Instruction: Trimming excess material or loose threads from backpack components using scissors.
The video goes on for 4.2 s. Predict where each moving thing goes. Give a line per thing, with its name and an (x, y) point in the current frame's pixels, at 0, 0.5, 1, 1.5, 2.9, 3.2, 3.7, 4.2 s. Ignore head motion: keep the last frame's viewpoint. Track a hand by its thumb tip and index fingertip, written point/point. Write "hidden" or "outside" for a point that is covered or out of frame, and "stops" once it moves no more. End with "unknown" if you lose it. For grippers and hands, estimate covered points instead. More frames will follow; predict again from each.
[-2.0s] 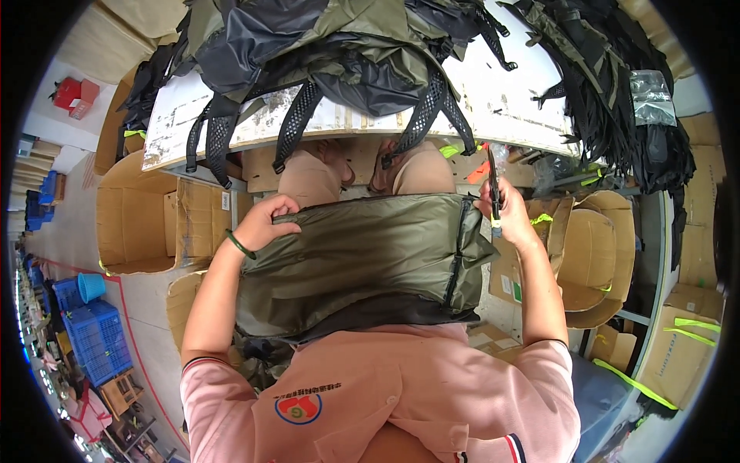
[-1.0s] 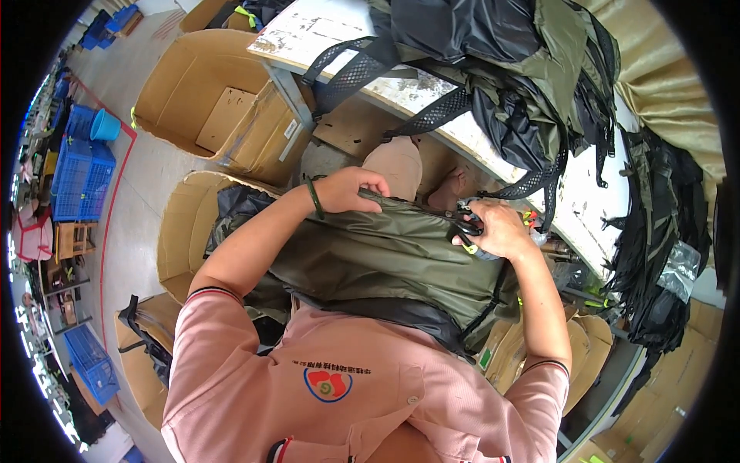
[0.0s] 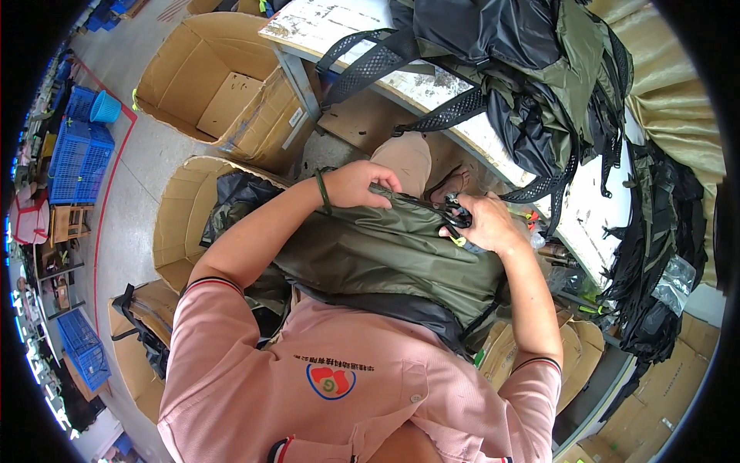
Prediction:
left hand: (387, 209)/(397, 194) (388, 211)/(401, 195) (388, 212)/(403, 195) (390, 214)/(406, 195) (374, 205)/(390, 189) (375, 209)/(393, 194) (380, 220)/(400, 200) (388, 225)/(409, 206)
right hand: (445, 235)/(461, 212) (438, 234)/(454, 213) (432, 235)/(450, 216) (431, 237)/(446, 219) (435, 236)/(466, 210) (441, 241)/(471, 219) (450, 243)/(475, 217) (461, 235)/(486, 212)

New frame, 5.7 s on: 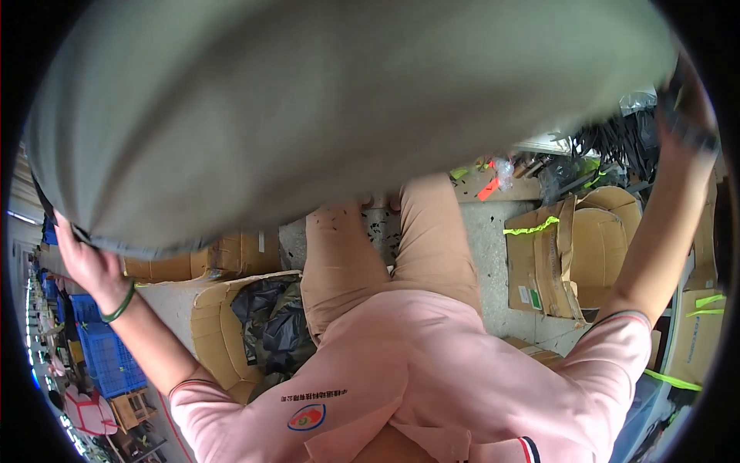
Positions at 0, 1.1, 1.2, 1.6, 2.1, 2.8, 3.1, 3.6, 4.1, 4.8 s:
black-handled scissors: (674, 90) (526, 265) (527, 246) (519, 240) (515, 242) (516, 238) (522, 231) (514, 231) (511, 224) (511, 196)
olive and black backpack shell: (347, 110) (415, 255) (414, 258) (408, 264) (406, 267) (403, 267) (402, 266) (404, 264) (416, 260) (409, 251)
left hand: (63, 215)/(70, 191) (455, 223)/(471, 208) (452, 231)/(472, 214) (453, 245)/(473, 227) (455, 249)/(475, 235) (457, 250)/(480, 237) (457, 247)/(481, 234) (458, 247)/(483, 235) (447, 231)/(470, 216) (445, 210)/(454, 190)
right hand: (660, 87)/(651, 64) (513, 285)/(533, 277) (522, 272)/(542, 257) (529, 266)/(546, 246) (525, 266)/(543, 248) (532, 259)/(547, 239) (536, 252)/(550, 232) (535, 247)/(544, 226) (495, 254)/(503, 246) (496, 221)/(503, 212)

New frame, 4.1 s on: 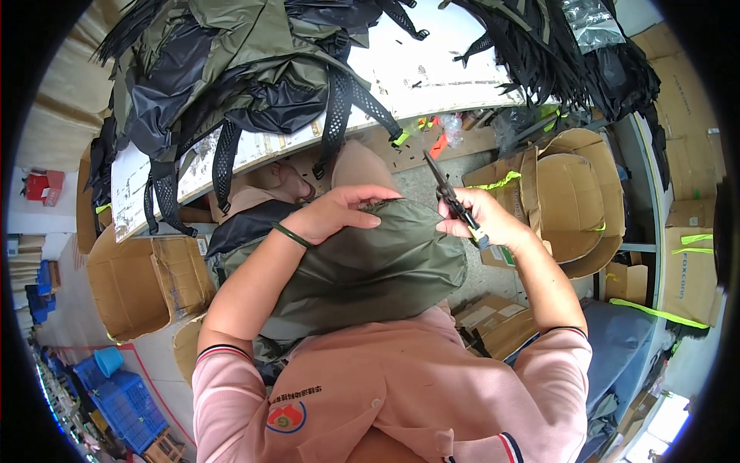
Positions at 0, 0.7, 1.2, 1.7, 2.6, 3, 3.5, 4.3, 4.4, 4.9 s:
black-handled scissors: (449, 194) (441, 164) (462, 174) (413, 185) (400, 190) (393, 190) (388, 196) (380, 200) (380, 200) (390, 195)
olive and black backpack shell: (353, 269) (342, 262) (323, 272) (324, 278) (325, 283) stops
left hand: (377, 227)/(399, 200) (367, 203)/(372, 178) (336, 222)/(336, 222) (345, 241)/(351, 221) (347, 239)/(352, 221) (347, 236)/(350, 220) (348, 234)/(352, 216) (350, 236)/(356, 221) (350, 236)/(355, 221) (342, 238)/(344, 223)
right hand: (440, 233)/(447, 221) (431, 197)/(436, 185) (450, 204)/(457, 194) (439, 205)/(436, 169) (423, 210)/(421, 174) (418, 211)/(416, 177) (413, 217)/(414, 180) (407, 223)/(402, 185) (407, 224)/(401, 185) (405, 213)/(412, 186)

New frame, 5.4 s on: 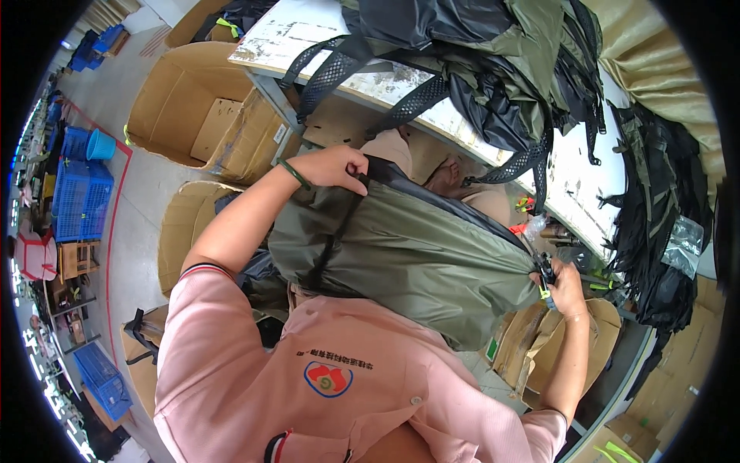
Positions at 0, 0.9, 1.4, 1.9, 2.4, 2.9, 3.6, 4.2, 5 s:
black-handled scissors: (541, 264) (412, 193) (401, 194) (401, 196) (421, 183) (533, 97) (641, 129) (628, 288) hidden
olive and black backpack shell: (399, 255) (351, 263) (352, 265) (351, 265) (363, 260) (273, 234) (272, 292) stops
olive and black backpack shell: (486, 41) (486, 41) (486, 41) (486, 41) (486, 41) (467, 16) (473, 43) (504, 256) (640, 264)
left hand: (363, 194)/(359, 182) (359, 197)/(363, 177) (361, 201)/(355, 186) (359, 202)/(351, 192) (359, 206)/(358, 196) (228, 329)/(233, 327) (277, 186)/(279, 185) (460, 244)/(501, 183) (502, 93)/(604, 146)
right hand: (535, 280)/(549, 277) (426, 223)/(448, 197) (412, 223)/(433, 196) (414, 223)/(437, 201) (425, 213)/(447, 195) (503, 92)/(520, 102) (590, 142)/(598, 132) (578, 303)/(590, 292) (640, 418)/(656, 408)

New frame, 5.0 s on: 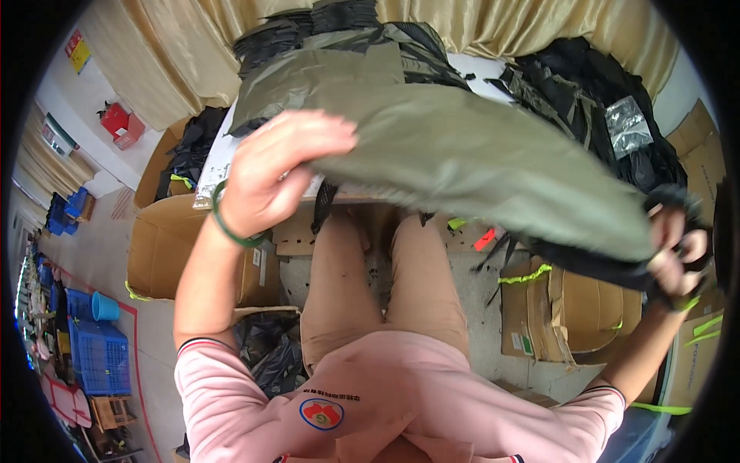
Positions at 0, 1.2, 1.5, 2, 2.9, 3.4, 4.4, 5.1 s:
black-handled scissors: (682, 220) (470, 225) (469, 220) (461, 225) (447, 231) (475, 224) (478, 258) (415, 242)
olive and black backpack shell: (480, 168) (373, 295) (374, 291) (373, 292) (366, 296) (370, 291) (367, 295) (344, 299)
left hand: (301, 162)/(347, 144) (338, 269)/(331, 259) (336, 260)/(329, 252) (341, 259)/(333, 254) (307, 276)/(299, 263) (312, 271)/(306, 261) (447, 273)/(446, 266) (315, 273)/(312, 258)
right hand: (653, 267)/(662, 245) (466, 243)/(472, 233) (470, 233)/(477, 227) (452, 242)/(455, 232) (448, 245)/(451, 233) (464, 247)/(471, 236) (473, 274)/(482, 263) (416, 263)/(427, 237)

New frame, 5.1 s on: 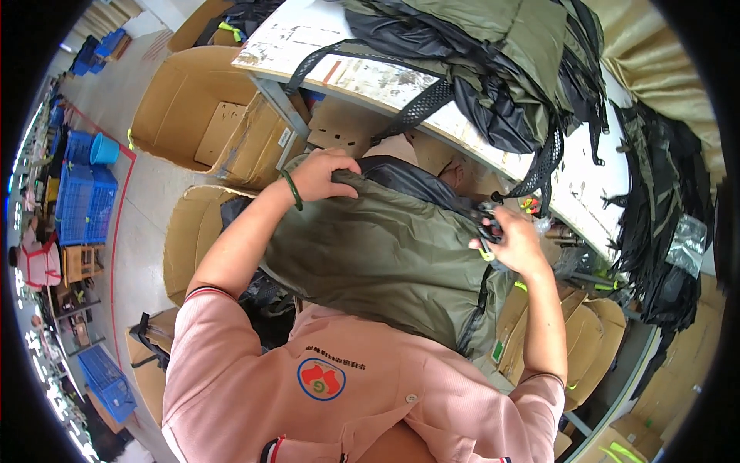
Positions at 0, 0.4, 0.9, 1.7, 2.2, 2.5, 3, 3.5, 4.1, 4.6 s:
black-handled scissors: (483, 222) (433, 203) (426, 204) (418, 205) (407, 201) (406, 202) (429, 202) (412, 192) (413, 198) (414, 199)
olive and black backpack shell: (382, 252) (373, 251) (374, 253) (371, 253) (370, 254) (370, 254) (365, 246) (363, 265) stops
left hand: (354, 196)/(357, 177) (352, 203)/(353, 189) (352, 201)/(353, 188) (352, 202)/(355, 182) (351, 204)/(355, 179) (350, 203)/(354, 179) (315, 180)/(318, 164) (346, 207)/(359, 186) (354, 212)/(368, 194) (358, 213)/(369, 194)
right hand: (473, 246)/(497, 225) (436, 229)/(455, 206) (424, 230)/(445, 207) (417, 229)/(441, 209) (408, 228)/(427, 204) (407, 229)/(425, 206) (422, 227)/(437, 221) (413, 226)/(436, 196) (418, 233)/(440, 204) (420, 232)/(442, 204)

